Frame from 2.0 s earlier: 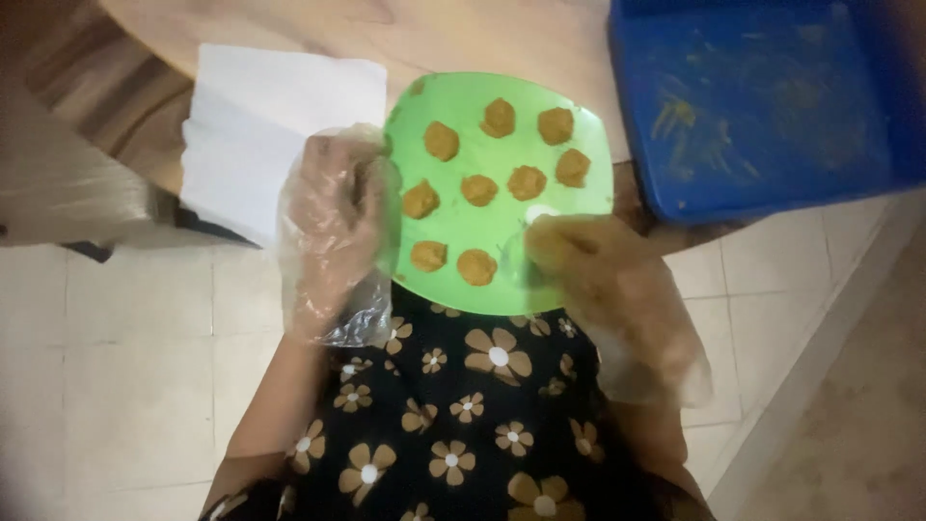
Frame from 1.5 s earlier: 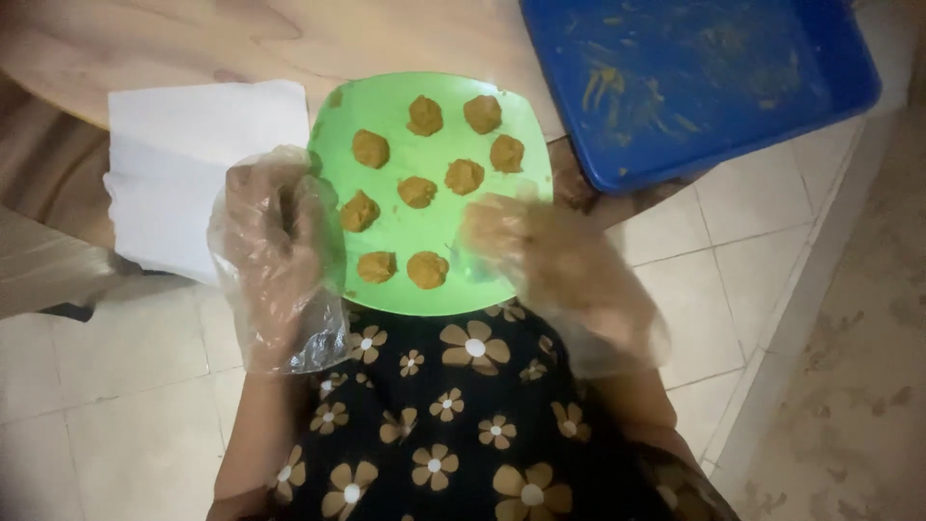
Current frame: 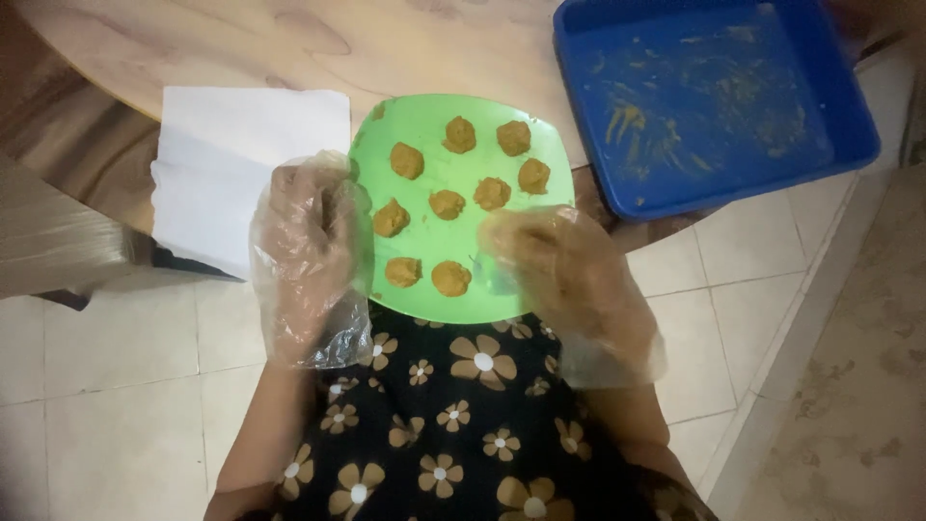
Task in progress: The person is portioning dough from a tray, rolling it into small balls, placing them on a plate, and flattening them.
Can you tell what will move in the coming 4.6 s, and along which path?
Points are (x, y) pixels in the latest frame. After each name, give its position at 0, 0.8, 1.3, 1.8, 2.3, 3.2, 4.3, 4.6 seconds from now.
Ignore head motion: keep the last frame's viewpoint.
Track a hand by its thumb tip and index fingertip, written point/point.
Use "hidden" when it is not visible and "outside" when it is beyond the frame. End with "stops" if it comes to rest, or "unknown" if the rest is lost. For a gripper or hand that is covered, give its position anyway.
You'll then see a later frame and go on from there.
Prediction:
blue plastic tray: (713, 90) (713, 90) (713, 90) (702, 103) (700, 112) stops
right hand: (525, 229)/(541, 228) (523, 225)/(542, 193) (576, 218)/(602, 167) (604, 243)/(624, 235) (502, 277)/(508, 288) (491, 245)/(506, 261) (490, 212)/(516, 238) (499, 214)/(528, 244)

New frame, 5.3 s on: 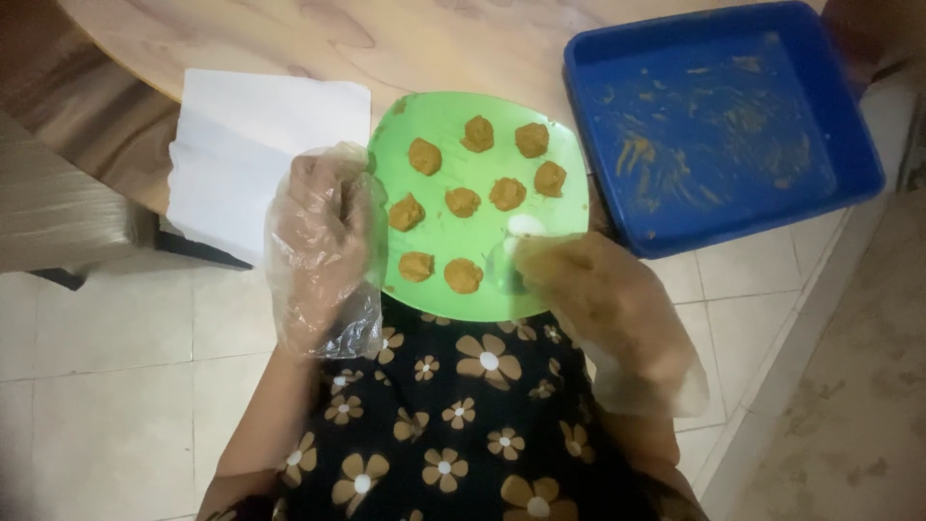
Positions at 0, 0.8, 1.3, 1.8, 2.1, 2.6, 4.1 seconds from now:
orange dough ball: (530, 258) hidden hidden hidden (626, 85) stops
right hand: (536, 211)/(570, 253) (529, 182)/(570, 236) (657, 63)/(690, 111) (616, 86)/(611, 57) (624, 63)/(615, 69) (625, 72)/(624, 69) (517, 243)/(520, 252)

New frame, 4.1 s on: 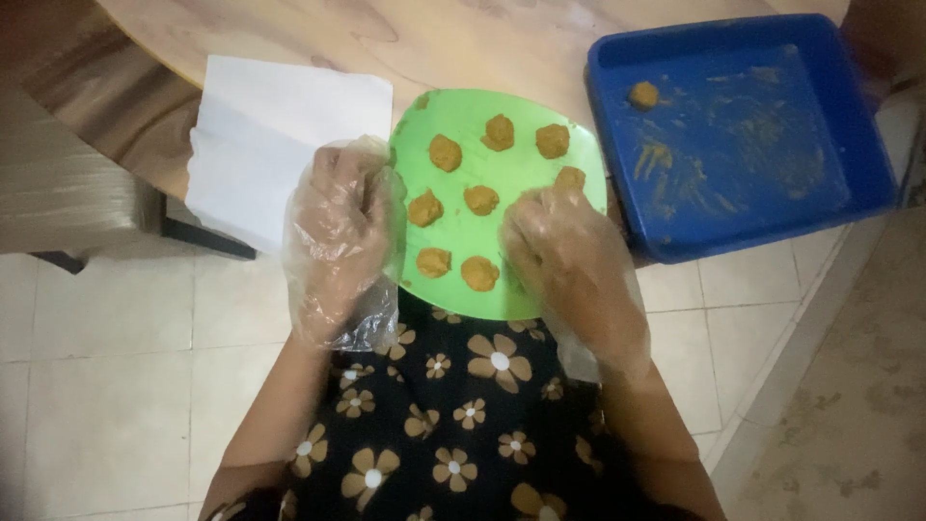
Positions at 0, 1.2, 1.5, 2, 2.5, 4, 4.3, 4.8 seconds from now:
orange dough ball: (530, 204) (527, 258) (539, 265) hidden hidden hidden hidden hidden
right hand: (531, 244)/(533, 252) (522, 266)/(515, 266) (540, 270)/(532, 289) (528, 252)/(527, 240) (535, 243)/(534, 242) (532, 268)/(523, 253) (520, 255)/(511, 242) (518, 253)/(509, 243)

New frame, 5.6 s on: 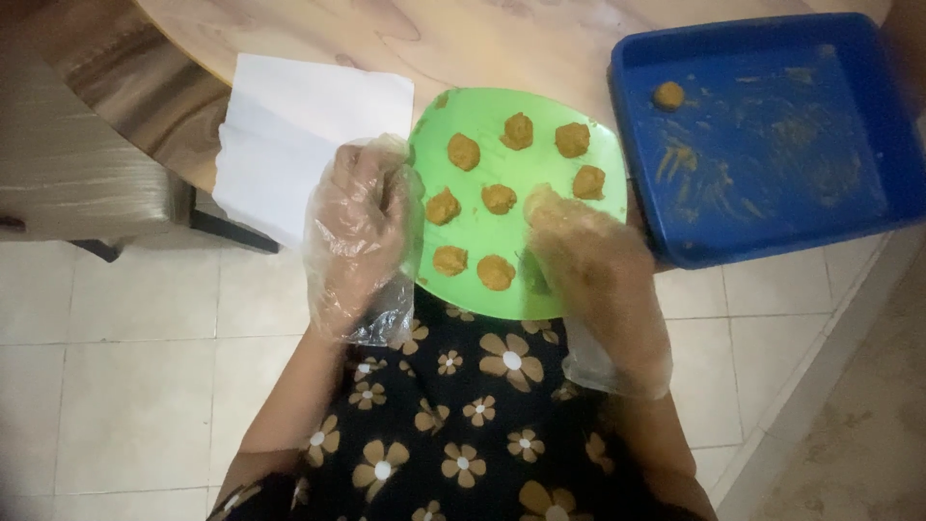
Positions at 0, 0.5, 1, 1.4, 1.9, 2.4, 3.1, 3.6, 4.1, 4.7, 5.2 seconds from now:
orange dough ball: hidden hidden hidden (565, 257) (565, 259) (564, 261) (539, 259) hidden hidden hidden hidden
right hand: (527, 239)/(519, 233) (543, 262)/(536, 257) (527, 240)/(522, 239) (556, 258)/(550, 258) (537, 241)/(533, 245) (545, 262)/(541, 267) (533, 261)/(530, 269) (532, 252)/(530, 263) (540, 258)/(538, 272) (537, 247)/(535, 264) (545, 262)/(545, 281)

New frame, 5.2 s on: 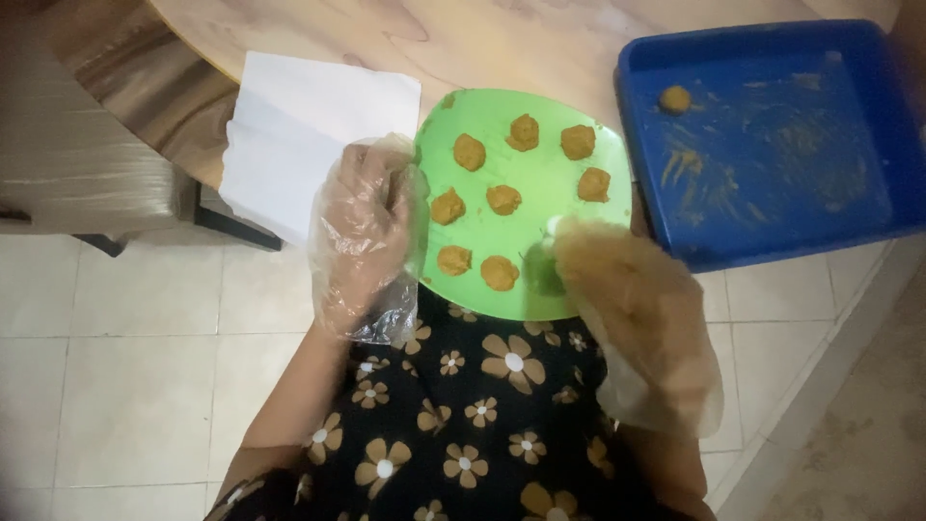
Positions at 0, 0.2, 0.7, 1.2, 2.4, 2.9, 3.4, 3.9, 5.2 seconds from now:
orange dough ball: hidden hidden hidden hidden hidden (580, 265) hidden hidden (543, 259)
right hand: (551, 263)/(550, 282) (544, 254)/(544, 276) (542, 244)/(542, 269) (541, 251)/(543, 277) (535, 223)/(536, 238) (564, 258)/(564, 267) (541, 243)/(542, 250) (554, 262)/(556, 266) (537, 250)/(539, 246)

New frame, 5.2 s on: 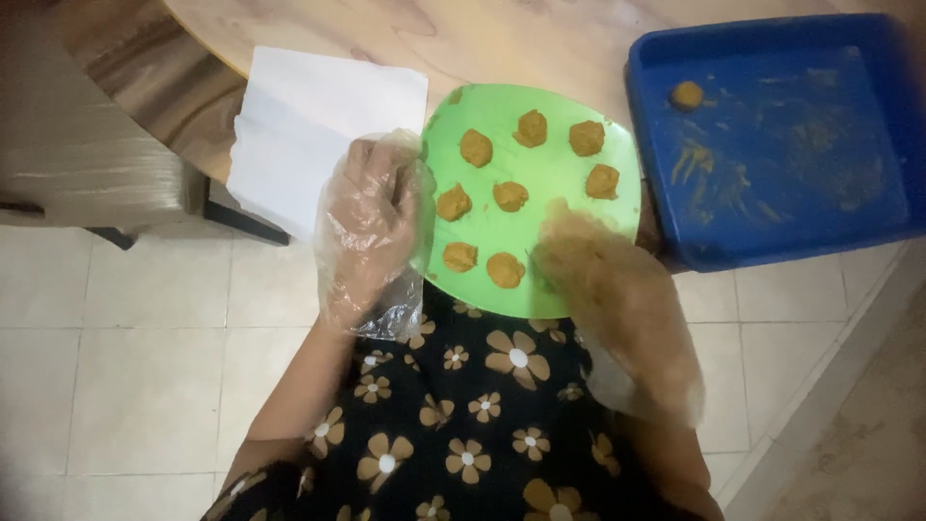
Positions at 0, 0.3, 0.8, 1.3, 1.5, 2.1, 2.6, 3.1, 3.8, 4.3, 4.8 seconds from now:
right hand: (544, 248)/(546, 245) (555, 266)/(557, 261) (533, 248)/(536, 239) (540, 262)/(542, 252) (535, 257)/(538, 245) (561, 267)/(564, 253) (551, 262)/(554, 246) (536, 255)/(538, 237) (554, 255)/(555, 233) (567, 254)/(569, 228) (546, 235)/(555, 226)

